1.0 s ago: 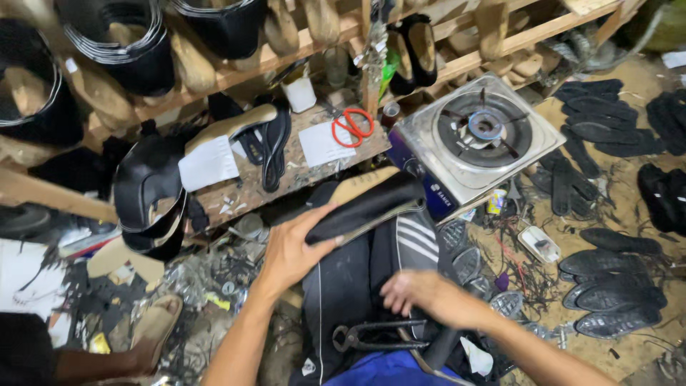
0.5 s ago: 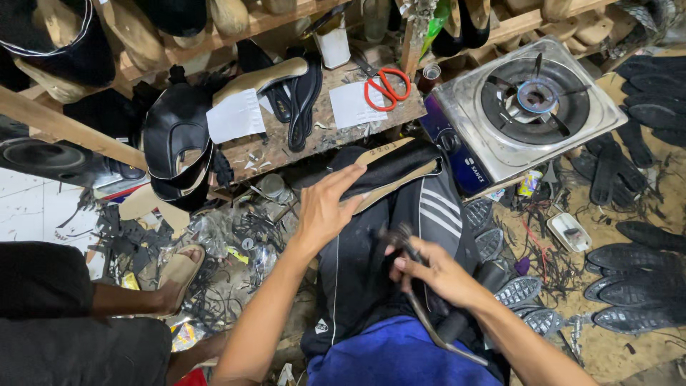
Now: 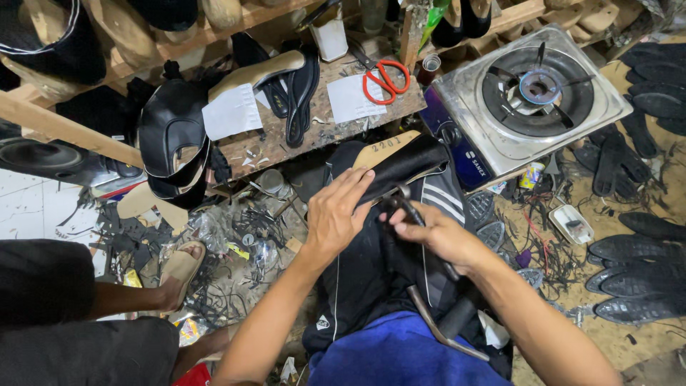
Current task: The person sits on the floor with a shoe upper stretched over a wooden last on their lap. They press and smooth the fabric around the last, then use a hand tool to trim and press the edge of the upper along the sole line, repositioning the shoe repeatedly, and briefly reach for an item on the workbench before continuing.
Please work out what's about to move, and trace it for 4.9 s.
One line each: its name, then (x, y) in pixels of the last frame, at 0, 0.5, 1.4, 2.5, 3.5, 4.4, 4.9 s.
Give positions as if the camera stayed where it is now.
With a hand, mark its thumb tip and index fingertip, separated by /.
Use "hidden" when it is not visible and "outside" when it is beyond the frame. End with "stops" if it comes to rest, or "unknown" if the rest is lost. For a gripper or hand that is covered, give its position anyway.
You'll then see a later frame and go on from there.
dark metal lasting pliers: (421, 222) (408, 220) (401, 223) (404, 226) (414, 218) (403, 222) (413, 213)
left hand: (368, 202)/(368, 172) (359, 210)/(358, 168) (360, 207)/(363, 170) (363, 214)/(368, 177) (363, 200)/(366, 171) (376, 188)/(370, 161) (387, 187)/(387, 153)
right hand: (397, 230)/(395, 227) (388, 222)/(391, 225) (384, 230)/(385, 229) (386, 228)/(391, 232) (395, 223)/(395, 224) (393, 225)/(406, 221) (407, 227)/(415, 221)

